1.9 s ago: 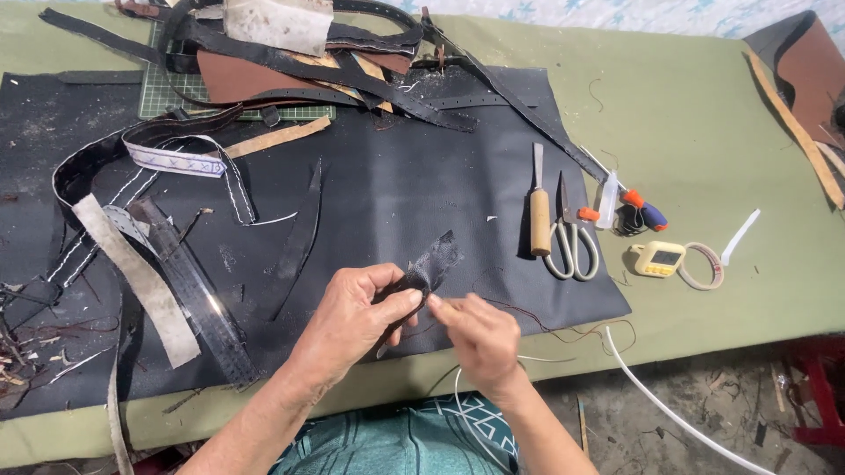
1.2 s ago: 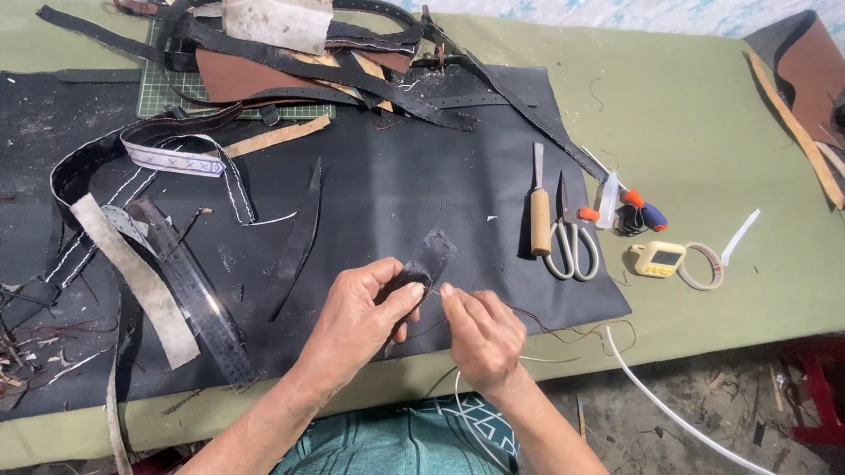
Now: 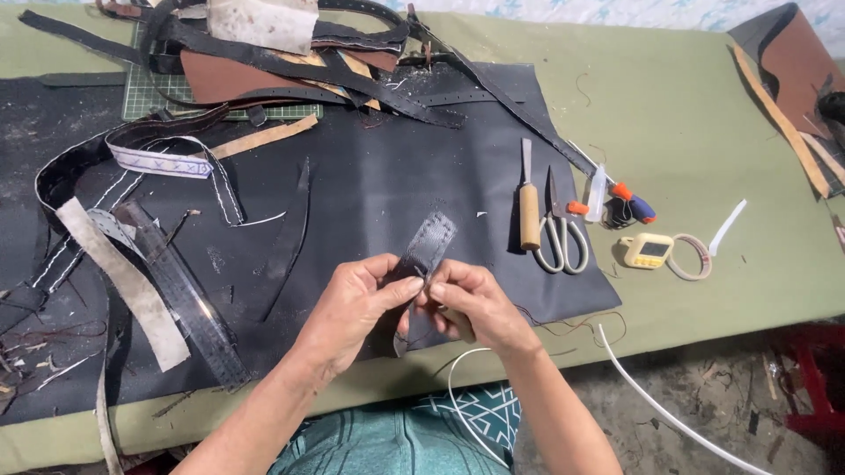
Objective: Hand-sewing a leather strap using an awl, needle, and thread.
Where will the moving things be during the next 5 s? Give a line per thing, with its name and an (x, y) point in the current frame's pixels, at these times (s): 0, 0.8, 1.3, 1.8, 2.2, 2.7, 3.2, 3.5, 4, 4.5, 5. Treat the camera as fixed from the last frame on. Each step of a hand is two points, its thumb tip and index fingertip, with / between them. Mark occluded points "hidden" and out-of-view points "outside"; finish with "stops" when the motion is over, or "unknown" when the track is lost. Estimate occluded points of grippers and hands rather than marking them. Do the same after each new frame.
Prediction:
black stitched leather strap: (417, 264) (252, 210) (287, 204) (381, 220) (397, 241) (400, 242) (404, 242) (401, 241) (401, 239) (397, 243) (386, 239)
small awl with wooden handle: (454, 321) (300, 203) (341, 243) (380, 279) (400, 304) (398, 304) (407, 292) (407, 292) (417, 295) (421, 298) (414, 296)
reddish-brown sewing thread: (535, 321) (387, 263) (469, 286) (447, 273) (454, 274) (440, 274) (429, 264) (428, 265) (447, 287) (415, 268) (520, 320)
left hand: (424, 283)/(426, 287) (254, 176)/(247, 177) (297, 198)/(287, 200) (390, 241)/(389, 244) (407, 260)/(406, 262) (413, 263)/(411, 269) (410, 261)/(407, 266) (405, 259)/(404, 264) (403, 264)/(403, 261) (398, 269)/(398, 266) (388, 262)/(390, 265)
right hand: (430, 285)/(425, 297) (436, 276)/(431, 279) (495, 257)/(494, 264) (459, 240)/(449, 244) (443, 222)/(438, 223) (417, 242)/(413, 243) (417, 242)/(417, 245) (423, 254)/(425, 258) (427, 244)/(428, 251) (421, 253)/(419, 265) (440, 276)/(437, 263)

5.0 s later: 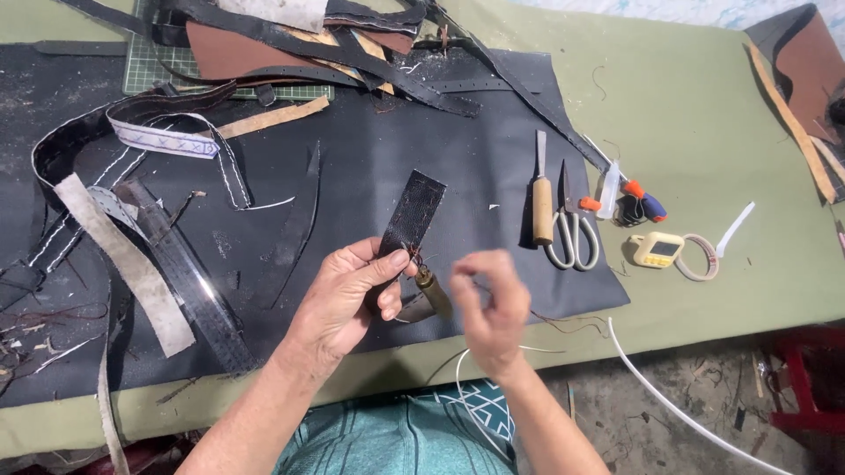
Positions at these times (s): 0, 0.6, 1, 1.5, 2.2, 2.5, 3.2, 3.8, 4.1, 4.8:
black stitched leather strap: (405, 231) (415, 241) (422, 242) (418, 243) (413, 249) (418, 250) (417, 258) (386, 244) (372, 247) (367, 269)
small awl with wooden handle: (432, 290) (437, 294) hidden hidden hidden hidden hidden (441, 279) (431, 270) (439, 220)
reddish-brown sewing thread: (541, 318) (531, 311) (530, 310) (527, 306) (532, 310) (535, 311) (541, 316) (408, 261) (396, 256) (397, 253)
left hand: (407, 255)/(408, 257) (419, 264)/(421, 264) (426, 268)/(429, 270) (424, 270)/(426, 268) (417, 274)/(412, 270) (416, 270)/(421, 272) (412, 270)/(415, 276) (395, 254)/(399, 258) (382, 247)/(387, 252) (377, 240)/(383, 242)
right hand: (461, 270)/(458, 257) (438, 287)/(424, 274) (444, 293)/(426, 282) (442, 288)/(429, 276) (442, 292)/(429, 272) (451, 293)/(427, 269) (453, 302)/(422, 281) (453, 295)/(431, 270) (438, 281)/(430, 268) (441, 226)/(443, 219)

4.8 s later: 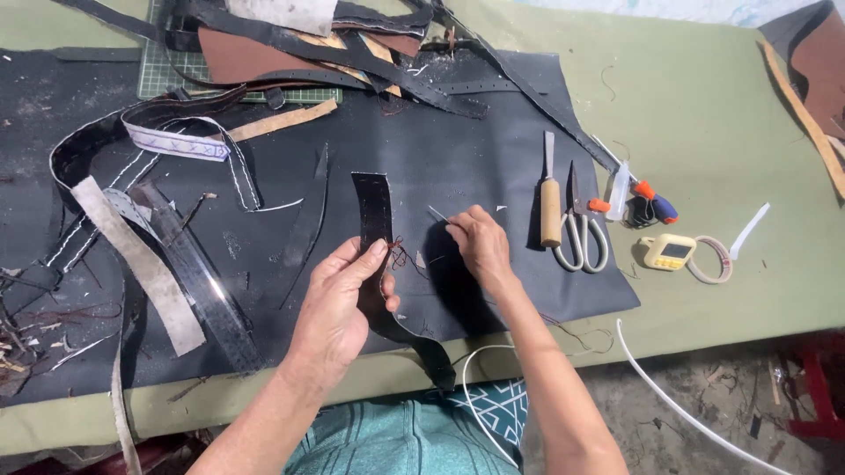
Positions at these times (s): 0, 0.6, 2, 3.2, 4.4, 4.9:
black stitched leather strap: (375, 270) (397, 274) (400, 281) (409, 284) (402, 301) (398, 278)
small awl with wooden handle: (446, 222) (457, 262) stops
reddish-brown sewing thread: (404, 255) (522, 306) (419, 242) (414, 249) (409, 268) (420, 249)
left hand: (384, 242)/(391, 244) (403, 236)/(408, 231) (398, 229)/(398, 218) (405, 258)/(406, 250) (402, 279)/(405, 277) (384, 247)/(386, 239)
right hand: (449, 228)/(451, 221) (412, 244)/(411, 256) (423, 251)/(422, 210) (418, 254)/(415, 258) (403, 254)/(411, 270) (438, 211)/(435, 223)

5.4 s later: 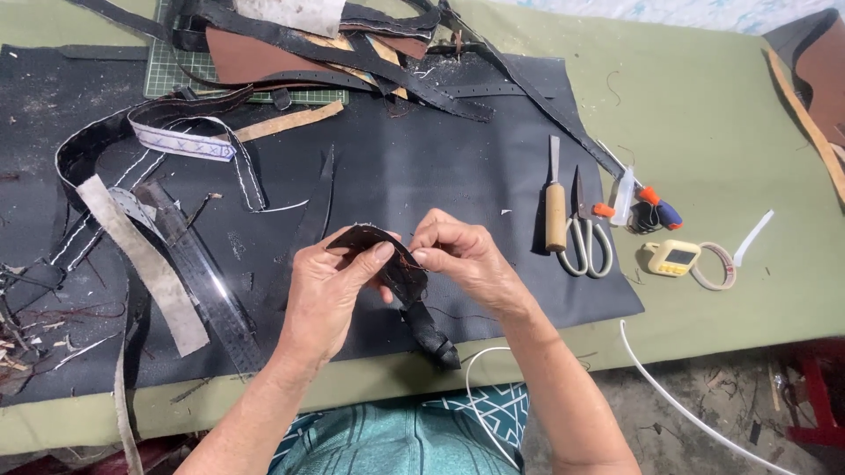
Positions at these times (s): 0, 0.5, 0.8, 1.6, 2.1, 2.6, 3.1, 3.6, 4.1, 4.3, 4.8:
black stitched leather strap: (403, 277) (398, 275) (390, 264) (381, 258) (273, 152) (100, 64) (374, 188) (363, 274) (381, 274) (380, 265) (421, 272)
small awl with wooden handle: (461, 263) (461, 263) (461, 263) (461, 263) (461, 263) (461, 263) (458, 260) (455, 257) (446, 177) (414, 180) (426, 243)
reddish-brown sewing thread: (417, 260) (435, 224) (437, 212) (457, 194) (440, 155) (426, 190) (414, 212) (397, 242) (389, 243) (417, 245) (486, 252)
left hand: (391, 247)/(398, 241) (379, 238)/(385, 237) (356, 220)/(362, 214) (339, 208)/(344, 199) (242, 113)/(239, 112) outside (364, 149)/(365, 158) (290, 238)/(299, 241) (320, 234)/(330, 228) (341, 232)/(349, 230) (441, 259)/(444, 262)
right hand: (409, 252)/(408, 259) (467, 206)/(462, 214) (516, 199)/(514, 197) (574, 196)/(565, 164) (659, 198)/(650, 184) (606, 224)/(615, 209) (398, 215)/(392, 213) (458, 279)/(462, 246) (453, 187)/(453, 173) (414, 193)/(408, 183) (446, 267)/(446, 282)

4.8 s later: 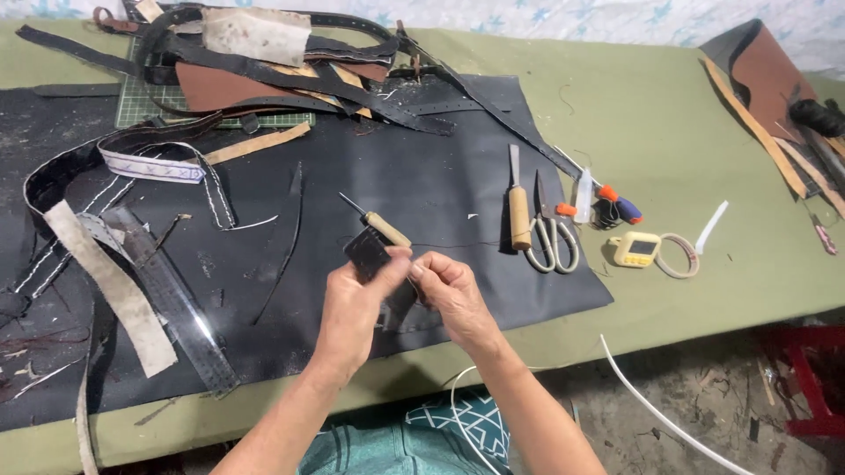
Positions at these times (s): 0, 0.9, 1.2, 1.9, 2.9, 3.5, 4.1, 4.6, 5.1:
black stitched leather strap: (383, 268) (58, 308) (127, 250) (372, 321) (422, 333) (411, 240) (466, 238) (391, 289) (385, 288)
reddish-brown sewing thread: (449, 248) (286, 206) (328, 218) (437, 250) hidden hidden hidden (332, 313) (332, 313)
left hand: (401, 253)/(405, 257) outside (158, 209)/(194, 210) (390, 315)/(396, 307) (404, 372)/(394, 382) (285, 260)/(267, 277) unknown
right hand: (412, 265)/(413, 281) (459, 228)/(456, 240) (461, 219)/(457, 203) (405, 326)/(403, 339) (495, 253)/(487, 277) (589, 204)/(581, 210) (570, 207)/(560, 216) (486, 237)/(495, 223) (389, 232)/(386, 205)

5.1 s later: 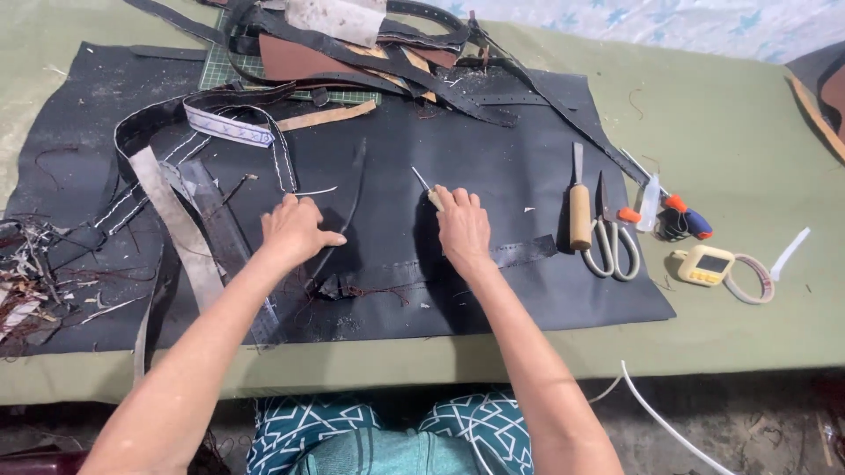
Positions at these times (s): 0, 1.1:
small awl with wooden handle: (433, 197) (470, 204)
thin tapered black leather offcut: (343, 208) (529, 153)
left hand: (339, 241)/(317, 222) (384, 238)/(384, 226)
right hand: (440, 219)/(440, 191) (532, 162)/(525, 166)

